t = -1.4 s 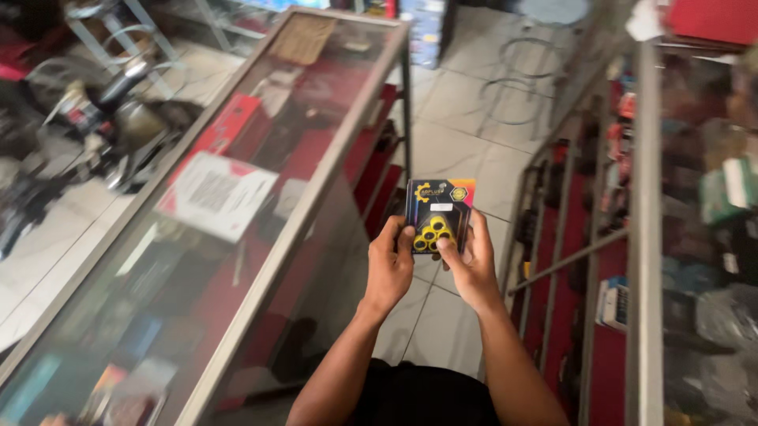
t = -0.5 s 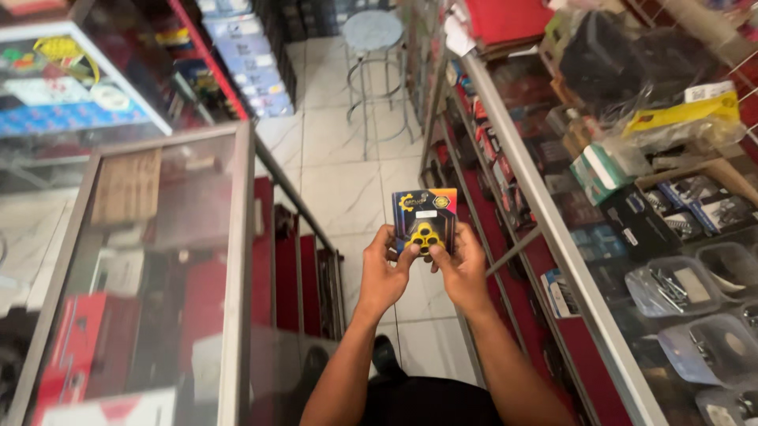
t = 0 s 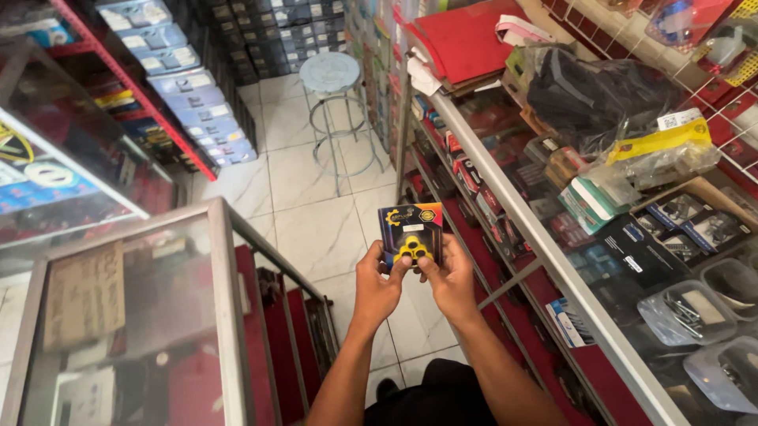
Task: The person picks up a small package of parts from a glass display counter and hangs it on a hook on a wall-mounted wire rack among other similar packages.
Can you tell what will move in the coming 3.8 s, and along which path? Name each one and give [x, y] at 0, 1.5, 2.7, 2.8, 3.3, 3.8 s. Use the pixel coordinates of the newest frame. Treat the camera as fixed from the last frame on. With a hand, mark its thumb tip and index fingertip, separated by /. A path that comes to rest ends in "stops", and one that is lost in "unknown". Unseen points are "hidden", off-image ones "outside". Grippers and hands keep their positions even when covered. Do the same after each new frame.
blister pack of yellow rollers: [411, 237] [424, 47] outside outside outside outside
left hand: [409, 257]/[402, 254] [418, 59]/[417, 56] outside outside outside outside
right hand: [419, 255]/[425, 237] [427, 61]/[435, 52] outside outside outside outside

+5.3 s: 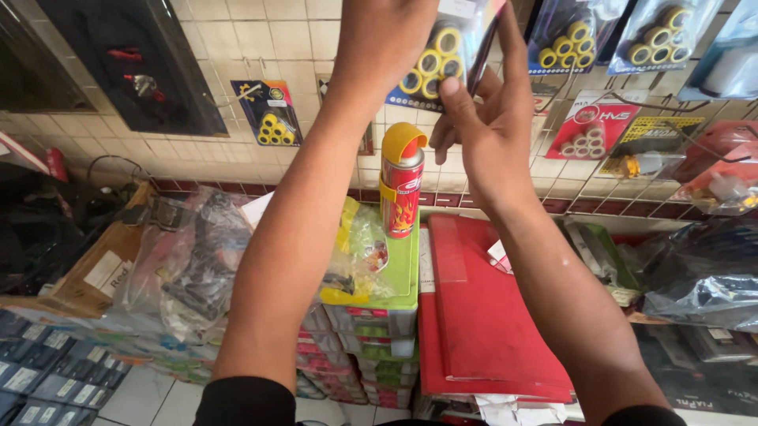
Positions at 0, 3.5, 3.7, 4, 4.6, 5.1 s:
blister pack of yellow rollers: [448, 45] hidden hidden hidden [444, 22] outside

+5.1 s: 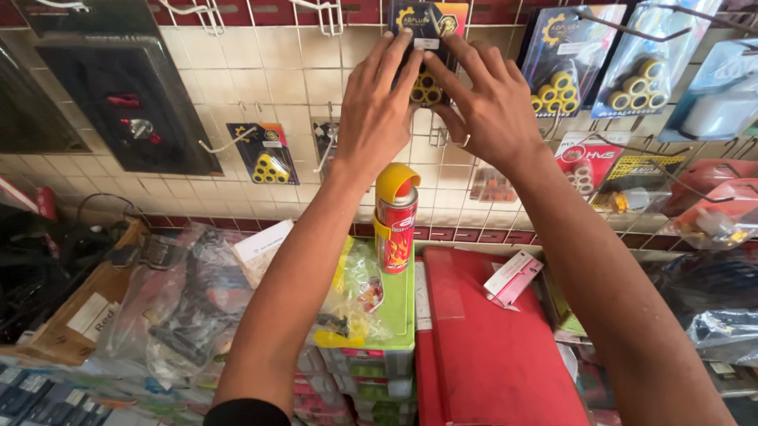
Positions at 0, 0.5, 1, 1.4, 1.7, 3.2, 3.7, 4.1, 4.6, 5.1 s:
left hand: [409, 104]/[416, 51] [408, 93]/[423, 49] [396, 97]/[421, 50] [399, 115]/[419, 60] [416, 158]/[412, 107] outside outside outside unknown
right hand: [441, 108]/[427, 54] [443, 112]/[439, 57] [449, 116]/[442, 65] [463, 135]/[457, 78] [473, 174]/[481, 136] outside outside outside unknown

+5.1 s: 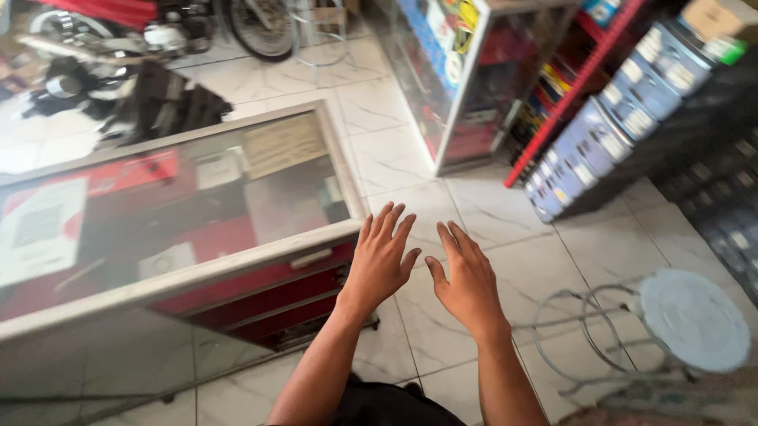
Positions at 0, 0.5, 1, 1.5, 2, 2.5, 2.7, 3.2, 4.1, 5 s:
left hand: [416, 249]/[411, 215] [238, 287]/[221, 251] [56, 379]/[20, 349] outside outside outside outside outside outside outside
right hand: [429, 259]/[442, 224] [249, 293]/[252, 252] [48, 390]/[42, 343] outside outside outside outside outside outside outside

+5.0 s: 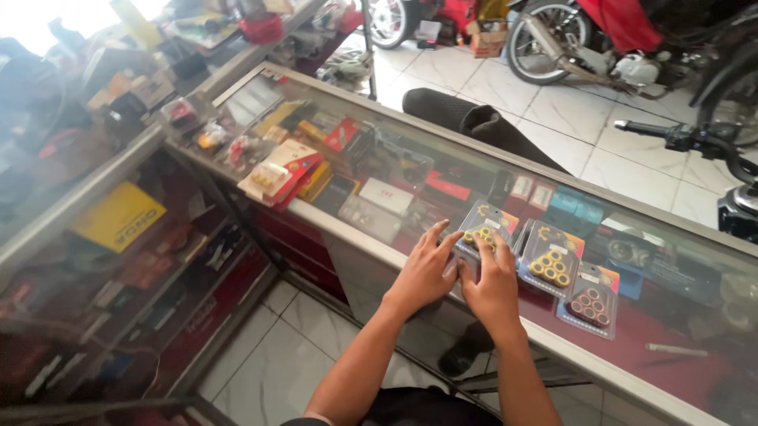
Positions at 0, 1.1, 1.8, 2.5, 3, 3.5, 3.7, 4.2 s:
blister pack of yellow rollers: [487, 231] [468, 221] [464, 223] [465, 225] [466, 230] [470, 240] [471, 242] [479, 248]
left hand: [457, 265]/[461, 230] [458, 220]/[452, 205] [459, 190]/[461, 209] [464, 197]/[468, 206] [466, 203]/[467, 212] [473, 210]/[471, 221] [473, 210]/[472, 219] [453, 254]/[455, 236]
right hand: [460, 263]/[477, 236] [453, 248]/[465, 229] [460, 248]/[499, 215] [457, 247]/[497, 214] [467, 246]/[498, 217] [479, 244]/[487, 231] [481, 243]/[485, 233] [488, 245]/[502, 230]

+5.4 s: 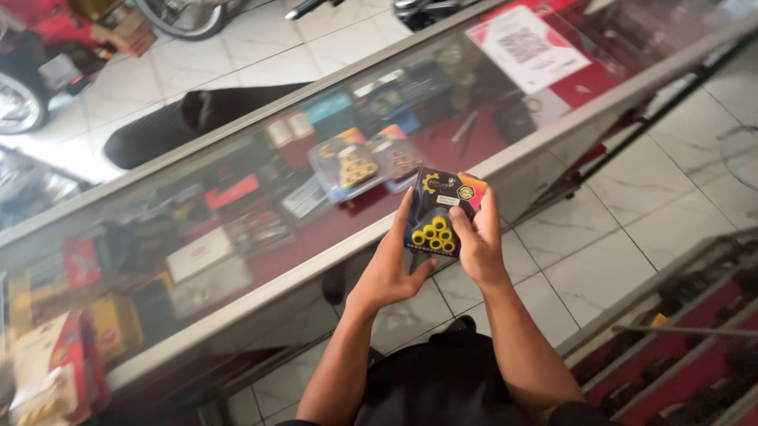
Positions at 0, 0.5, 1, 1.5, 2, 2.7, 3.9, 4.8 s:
blister pack of yellow rollers: [443, 214] [604, 186] outside outside outside outside outside outside
left hand: [434, 265]/[408, 189] [576, 181]/[577, 181] [755, 188]/[732, 201] outside outside outside outside outside
right hand: [453, 207]/[460, 178] [626, 177]/[638, 150] outside outside outside outside outside outside

